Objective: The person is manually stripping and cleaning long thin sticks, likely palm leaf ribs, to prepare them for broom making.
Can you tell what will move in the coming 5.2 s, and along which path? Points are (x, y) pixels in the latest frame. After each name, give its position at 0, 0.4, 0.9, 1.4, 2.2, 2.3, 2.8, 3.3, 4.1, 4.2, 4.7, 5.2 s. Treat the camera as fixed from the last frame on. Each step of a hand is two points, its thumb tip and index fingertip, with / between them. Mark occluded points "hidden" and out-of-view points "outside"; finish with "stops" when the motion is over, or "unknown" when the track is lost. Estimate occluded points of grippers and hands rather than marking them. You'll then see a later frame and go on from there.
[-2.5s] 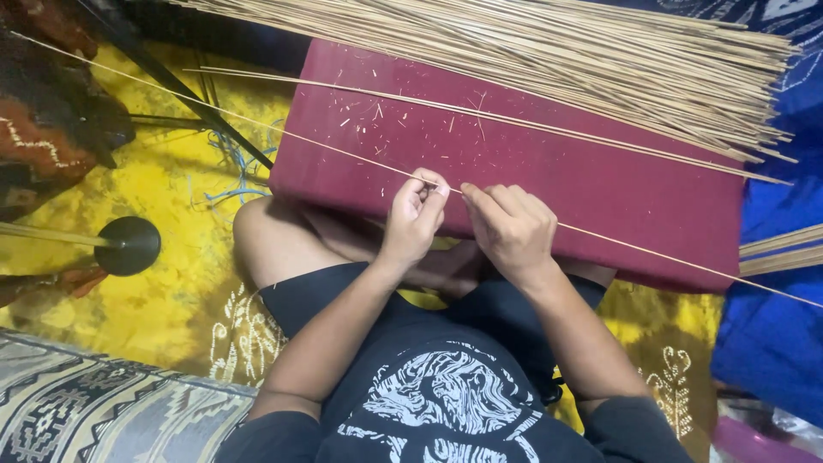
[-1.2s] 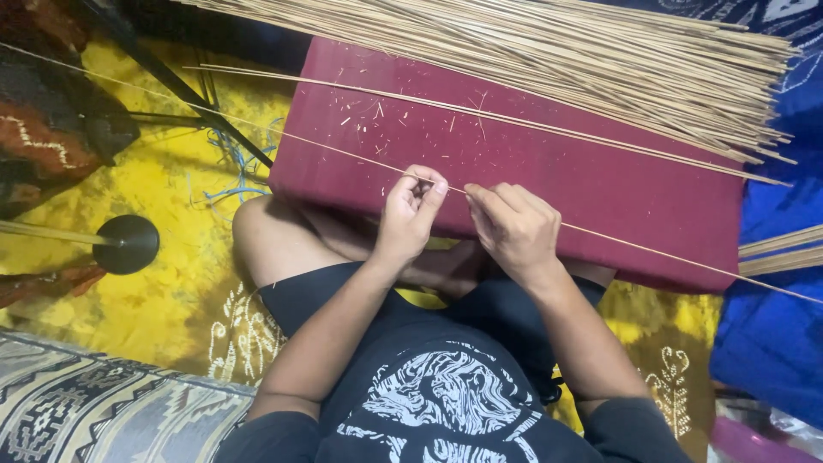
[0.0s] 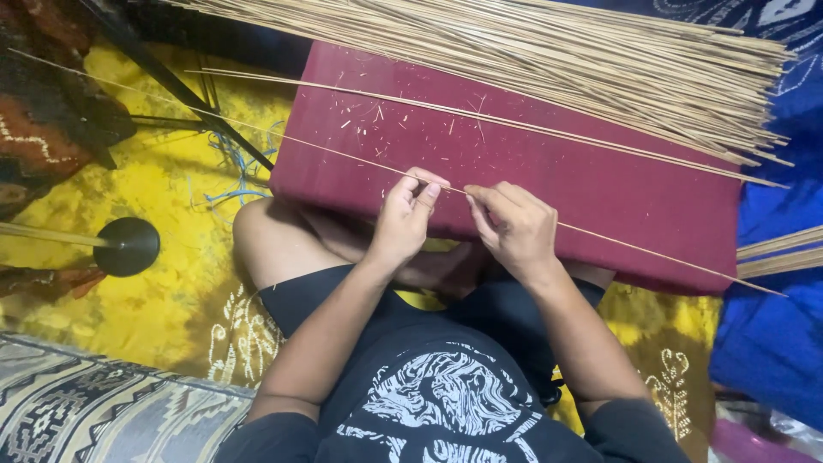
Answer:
long thin palm leaf rib: (427, 181) (427, 178) (419, 178) (455, 189) (470, 196) (470, 200) (470, 205) (459, 196) (470, 195) (470, 195) (470, 194) (453, 168)
left hand: (434, 183)/(447, 183) (432, 182)/(438, 175) (428, 184)/(437, 184) (441, 186)/(443, 184) (439, 186)/(437, 186) (438, 188)/(433, 187) (433, 188)/(426, 186) (437, 196)/(435, 188) (443, 188)/(443, 180) (442, 186)/(443, 179) (440, 185)/(441, 183) (363, 138)/(366, 153)
right hand: (473, 195)/(471, 196) (473, 194)/(470, 193) (473, 199)/(467, 197) (475, 191)/(468, 190) (467, 192)/(465, 188) (465, 194)/(464, 190) (458, 200)/(457, 191) (465, 203)/(461, 199) (475, 193)/(469, 192) (475, 192)/(470, 192) (478, 193)/(474, 193) (493, 187)/(490, 187)

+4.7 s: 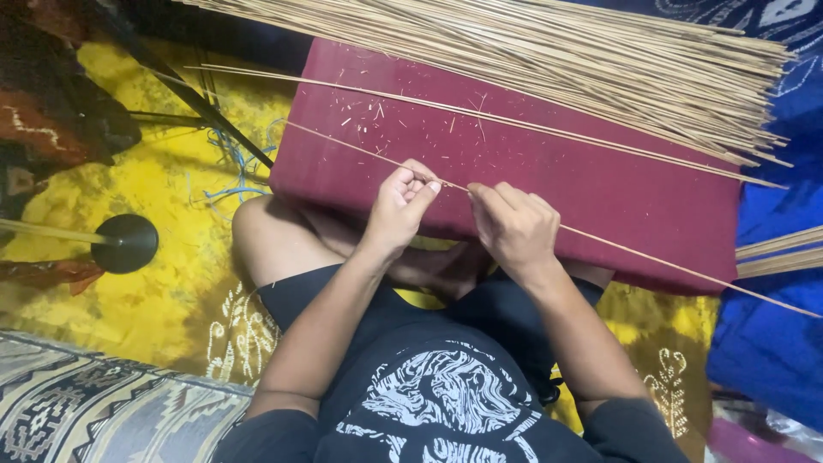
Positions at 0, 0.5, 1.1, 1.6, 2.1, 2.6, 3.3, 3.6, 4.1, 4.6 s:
long thin palm leaf rib: (471, 193) (454, 166) (444, 155) (463, 173) (411, 153) (419, 151) (452, 167) (460, 175) (447, 169) (442, 164)
left hand: (440, 184)/(442, 181) (364, 136)/(367, 151) (455, 178)/(457, 169) (455, 174)/(456, 171) (451, 179)/(452, 175) (398, 155)/(401, 152) (440, 167)/(442, 162) (436, 168)/(438, 165) (430, 170)/(428, 169) (423, 164)/(428, 144)
right hand: (479, 192)/(475, 192) (494, 186)/(491, 186) (488, 179)/(476, 170) (486, 181)/(473, 173) (472, 190)/(463, 184) (483, 189)/(473, 186) (489, 177)/(478, 175) (489, 182)/(477, 177) (485, 188)/(477, 185) (488, 189)/(481, 180)

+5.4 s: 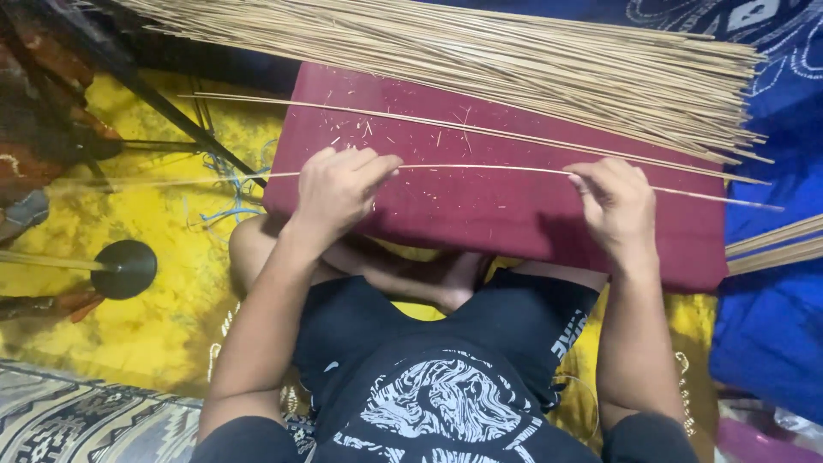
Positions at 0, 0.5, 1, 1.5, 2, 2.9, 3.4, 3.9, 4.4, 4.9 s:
long thin palm leaf rib: (422, 166) (412, 175) (409, 183) (408, 185) (385, 186) (358, 174) (430, 174) (451, 193) (503, 187) (507, 191)
left hand: (395, 168)/(397, 166) (388, 177)/(396, 168) (415, 184)/(418, 181) (412, 188)/(416, 184) (436, 198)/(439, 200) (392, 180)/(398, 170) (405, 179)/(405, 175) (459, 199)/(458, 198) (453, 198)/(456, 199) (473, 195)/(475, 192)
right hand: (572, 177)/(566, 174) (578, 191)/(580, 185) (571, 196)/(570, 193) (554, 205)/(554, 199) (520, 204)/(516, 204) (630, 202)/(622, 190) (605, 183)/(587, 175) (526, 200)/(530, 173) (526, 183)/(520, 174) (527, 185)/(522, 187)

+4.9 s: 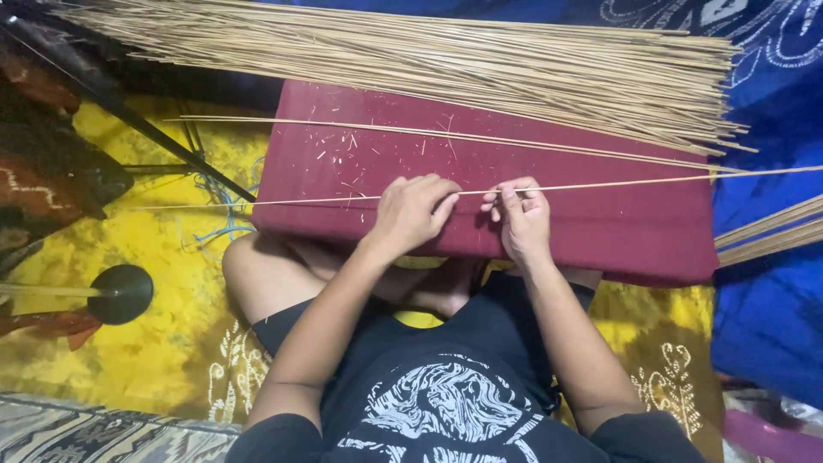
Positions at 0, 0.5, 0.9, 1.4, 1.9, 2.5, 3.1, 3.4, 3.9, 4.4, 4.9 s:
long thin palm leaf rib: (489, 192) (490, 193) (487, 189) (487, 190) (491, 193) (493, 195) (490, 193) (490, 193) (475, 189) (452, 189) (451, 185)
left hand: (454, 198)/(457, 195) (469, 201)/(474, 198) (474, 216)/(482, 213) (472, 199)/(480, 205) (474, 193)/(469, 188) (480, 194)/(476, 195) (479, 193)/(473, 192) (478, 197)/(473, 194) (429, 187)/(429, 195) (384, 186)/(387, 190) (347, 196)/(351, 195)
right hand: (509, 186)/(503, 187) (503, 189)/(496, 188) (506, 188)/(500, 185) (507, 186)/(500, 184) (500, 189)/(494, 187) (494, 192)/(495, 190) (497, 188)/(500, 186) (494, 189)/(500, 186) (512, 183)/(507, 183) (520, 178)/(506, 182) (588, 177)/(565, 180)

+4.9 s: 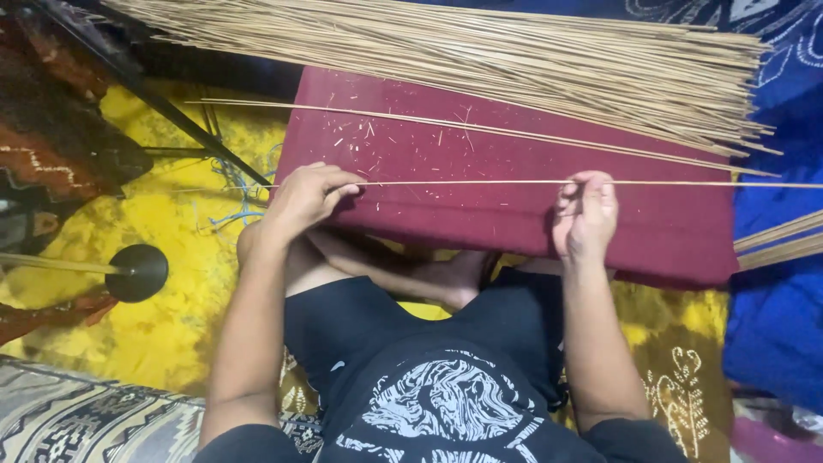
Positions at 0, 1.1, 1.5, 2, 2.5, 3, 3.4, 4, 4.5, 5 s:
long thin palm leaf rib: (463, 181) (461, 180) (460, 195) (452, 172) (502, 179) (522, 178) (500, 179) (445, 204) (392, 215) (360, 210)
left hand: (357, 190)/(361, 189) (235, 179)/(245, 169) (204, 181)/(220, 170) (363, 178)/(367, 175) (402, 194)/(415, 182) (373, 202)/(383, 188) (262, 239)/(274, 207) (379, 225)/(380, 213) (380, 218)/(384, 224) (375, 209)/(379, 215)
right hand: (606, 176)/(582, 178) (676, 172)/(669, 176) (649, 169)/(647, 172) (620, 164)/(608, 163) (621, 159)/(609, 160) (588, 161)/(571, 166) (621, 147)/(608, 152) (502, 188)/(490, 190) (542, 190)/(525, 192) (592, 193)/(575, 194)

